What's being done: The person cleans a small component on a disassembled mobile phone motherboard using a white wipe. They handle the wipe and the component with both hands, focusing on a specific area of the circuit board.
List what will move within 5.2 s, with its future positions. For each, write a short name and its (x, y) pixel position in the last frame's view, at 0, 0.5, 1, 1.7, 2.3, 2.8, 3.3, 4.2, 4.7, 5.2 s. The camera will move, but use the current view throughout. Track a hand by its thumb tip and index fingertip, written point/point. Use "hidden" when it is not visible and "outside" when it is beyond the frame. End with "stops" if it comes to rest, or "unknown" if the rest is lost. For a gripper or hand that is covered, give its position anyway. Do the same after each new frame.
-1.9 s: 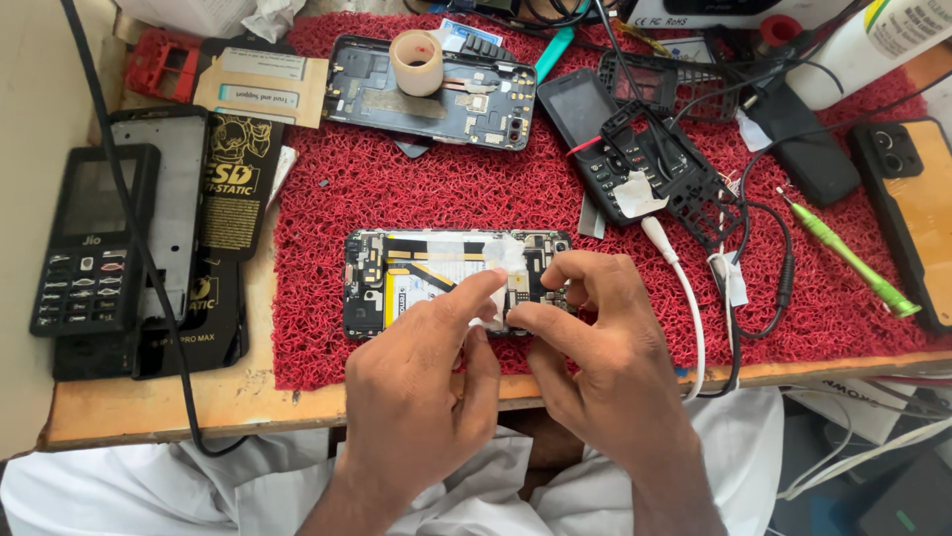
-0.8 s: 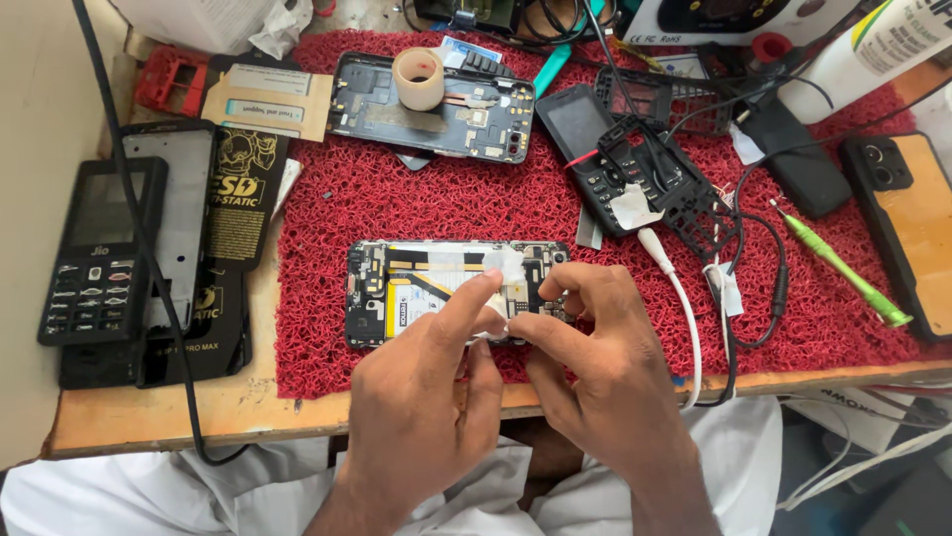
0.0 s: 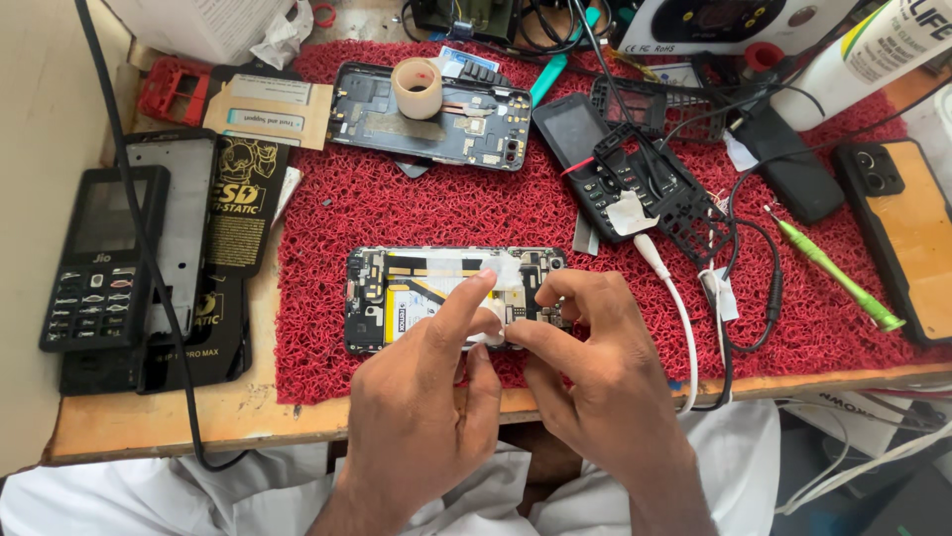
left hand: (475, 355)/(478, 269) (475, 355)/(478, 271) (473, 355)/(479, 271) (505, 345)/(496, 282) (494, 340)/(487, 279) (476, 350)/(483, 275) (472, 352)/(468, 270) (467, 355)/(459, 272) (468, 357)/(464, 272) (469, 353)/(468, 272)

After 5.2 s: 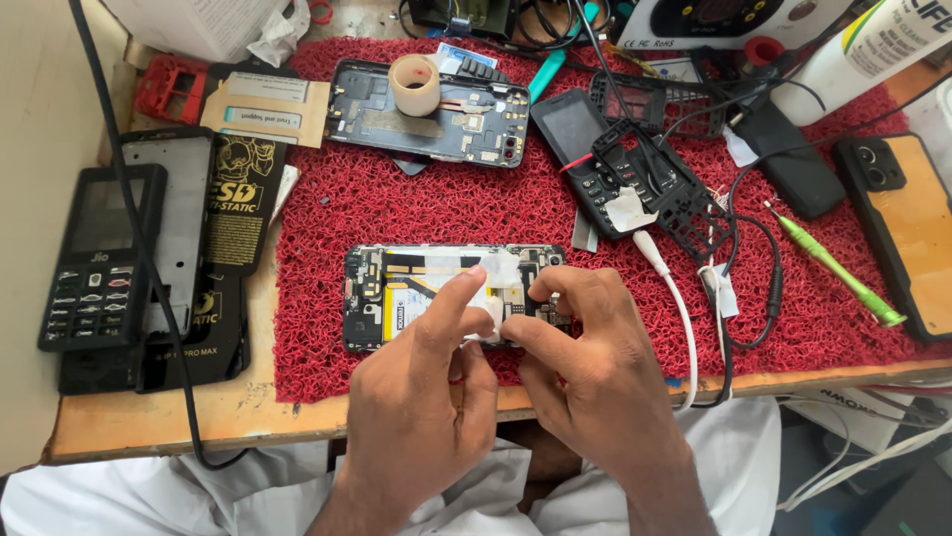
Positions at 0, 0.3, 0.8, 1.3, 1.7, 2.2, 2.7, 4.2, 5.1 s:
left hand: (468, 351)/(467, 269) (465, 353)/(469, 275) (465, 354)/(473, 276) (467, 354)/(475, 276) (465, 354)/(473, 276) (465, 354)/(473, 276) (468, 354)/(477, 276) (513, 401)/(539, 348) (494, 366)/(508, 312)

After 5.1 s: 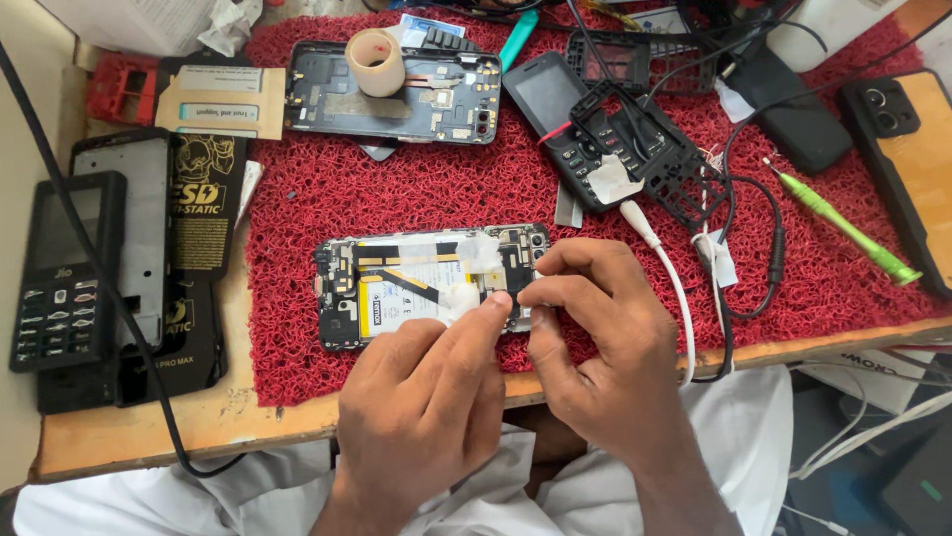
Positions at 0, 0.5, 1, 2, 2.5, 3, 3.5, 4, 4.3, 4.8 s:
left hand: (488, 352)/(497, 296) (491, 372)/(521, 311) (494, 394)/(514, 323) (493, 392)/(513, 321) (477, 372)/(486, 321) (471, 359)/(473, 318) (471, 363)/(476, 318) (459, 360)/(463, 318) (460, 362)/(461, 319) (468, 364)/(466, 321)
right hand: (540, 316)/(534, 294) (534, 316)/(534, 294) (535, 311)/(533, 292) (537, 315)/(532, 293) (537, 314)/(531, 292) (537, 315)/(531, 293) (536, 317)/(530, 295) (524, 336)/(508, 312) (513, 348)/(497, 318) (515, 345)/(497, 312)

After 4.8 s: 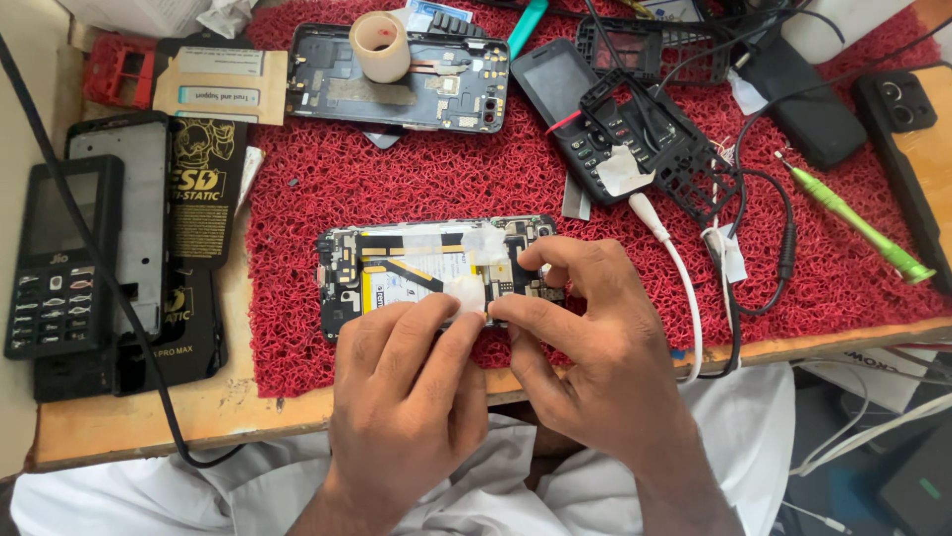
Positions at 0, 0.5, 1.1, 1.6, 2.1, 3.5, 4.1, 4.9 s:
left hand: (470, 357)/(469, 313) (461, 353)/(466, 302) (448, 341)/(453, 288) (450, 343)/(454, 290) (450, 343)/(450, 292) (459, 345)/(458, 301) (464, 347)/(460, 300) (463, 357)/(438, 265)

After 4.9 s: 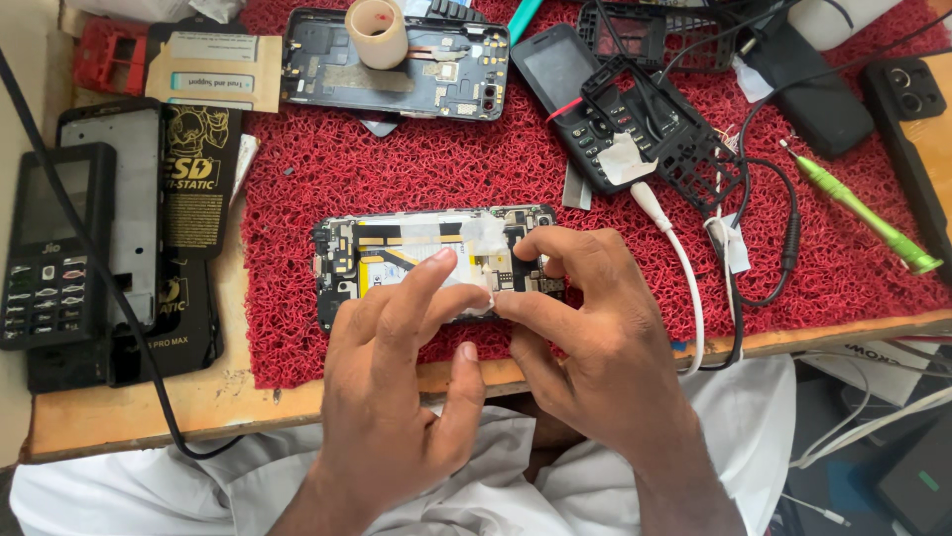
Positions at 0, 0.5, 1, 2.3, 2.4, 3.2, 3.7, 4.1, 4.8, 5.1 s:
small white wipe: (478, 296) (479, 295) (478, 293) (479, 295) (479, 295) (492, 283) (505, 283) stops
left hand: (462, 349)/(436, 255) (466, 350)/(443, 250) (463, 347)/(451, 257) (460, 343)/(435, 246) (460, 347)/(435, 246) (465, 349)/(454, 243) (476, 349)/(482, 261) (474, 351)/(477, 251) (482, 342)/(445, 246) (495, 313)/(448, 216)

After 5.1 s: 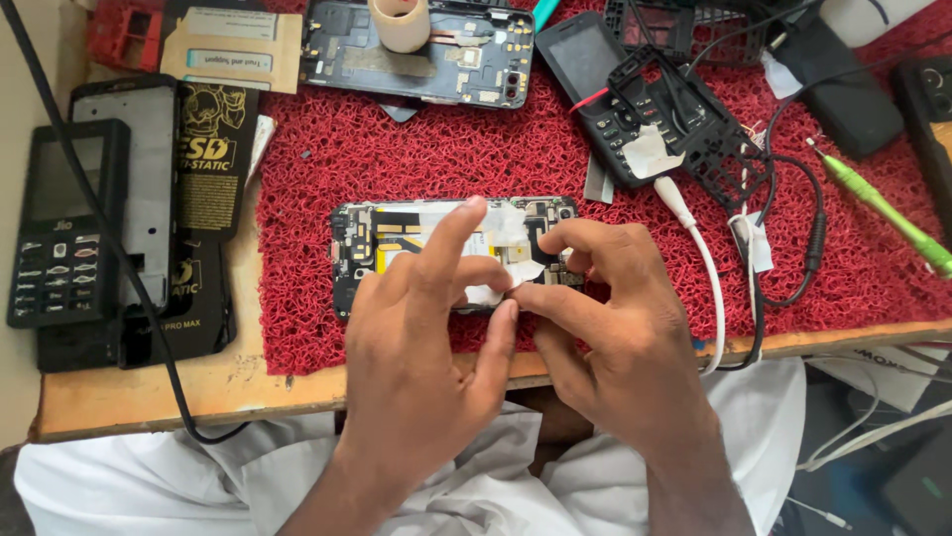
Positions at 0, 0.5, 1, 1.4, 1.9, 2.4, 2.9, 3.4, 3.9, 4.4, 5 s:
small white wipe: (516, 275) (514, 275) (513, 274) (505, 280) (482, 285) (497, 272) (494, 281) (496, 283) (498, 283) (498, 281) (487, 234)
left hand: (507, 306)/(466, 206) (490, 297)/(450, 197) (502, 291)/(454, 187) (483, 277)/(451, 195) (504, 294)/(455, 190) (494, 291)/(433, 191) (474, 293)/(426, 203) (475, 301)/(431, 208) (473, 308)/(440, 215) (472, 303)/(445, 215) (548, 259)/(559, 240)
right hand: (537, 322)/(522, 289) (541, 321)/(519, 290) (537, 319)/(522, 291) (538, 316)/(523, 288) (540, 314)/(520, 285) (542, 315)/(526, 284) (542, 312)/(525, 283) (550, 309)/(529, 283) (543, 319)/(526, 284) (545, 310)/(531, 281) (564, 250)/(552, 223)

